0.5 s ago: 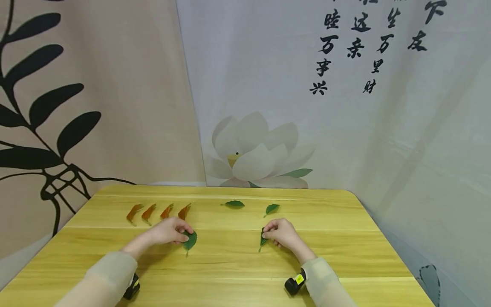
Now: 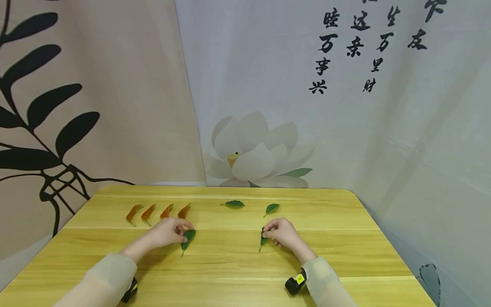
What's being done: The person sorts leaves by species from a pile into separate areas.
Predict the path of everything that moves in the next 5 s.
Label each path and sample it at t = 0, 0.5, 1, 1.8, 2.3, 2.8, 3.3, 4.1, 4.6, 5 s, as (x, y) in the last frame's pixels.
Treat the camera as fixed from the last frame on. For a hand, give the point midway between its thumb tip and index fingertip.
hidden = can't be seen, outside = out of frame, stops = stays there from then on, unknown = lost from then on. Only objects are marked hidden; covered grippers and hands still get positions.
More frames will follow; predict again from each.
narrow dark green leaf: (264, 239) (263, 239) (264, 238) (237, 239) (216, 242) (206, 241) (205, 240) (207, 239) (211, 240) (212, 239)
left hand: (187, 234) (189, 237) (189, 239) (189, 239) (188, 239) (189, 239) (189, 239) (190, 237) (190, 222) (212, 210)
right hand: (259, 233) (258, 232) (258, 231) (230, 233) (209, 236) (201, 239) (199, 240) (200, 236) (204, 229) (230, 213)

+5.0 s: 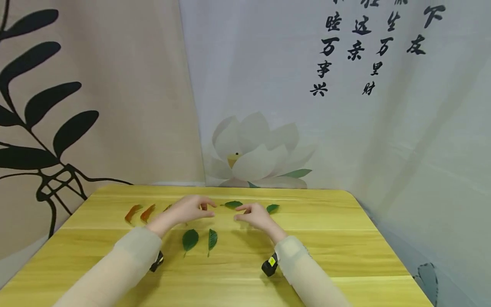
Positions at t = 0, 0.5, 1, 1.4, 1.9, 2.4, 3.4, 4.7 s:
oval green leaf: (233, 205) (233, 205) (233, 205) (237, 204) (237, 205) (237, 205) (238, 207) (233, 233)
left hand: (213, 211) (229, 196) (234, 197) (233, 197) (233, 202) (233, 203) (237, 206) (231, 232)
right hand: (231, 213) (268, 203) (266, 203) (267, 203) (266, 205) (266, 207) stops

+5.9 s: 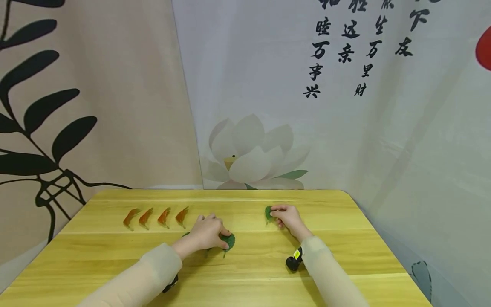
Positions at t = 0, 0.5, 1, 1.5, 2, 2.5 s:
small green leaf: (269, 213) (266, 223) (257, 235) (251, 240) stops
right hand: (266, 211) (263, 222) (254, 234) (246, 238) (243, 240) (242, 240)

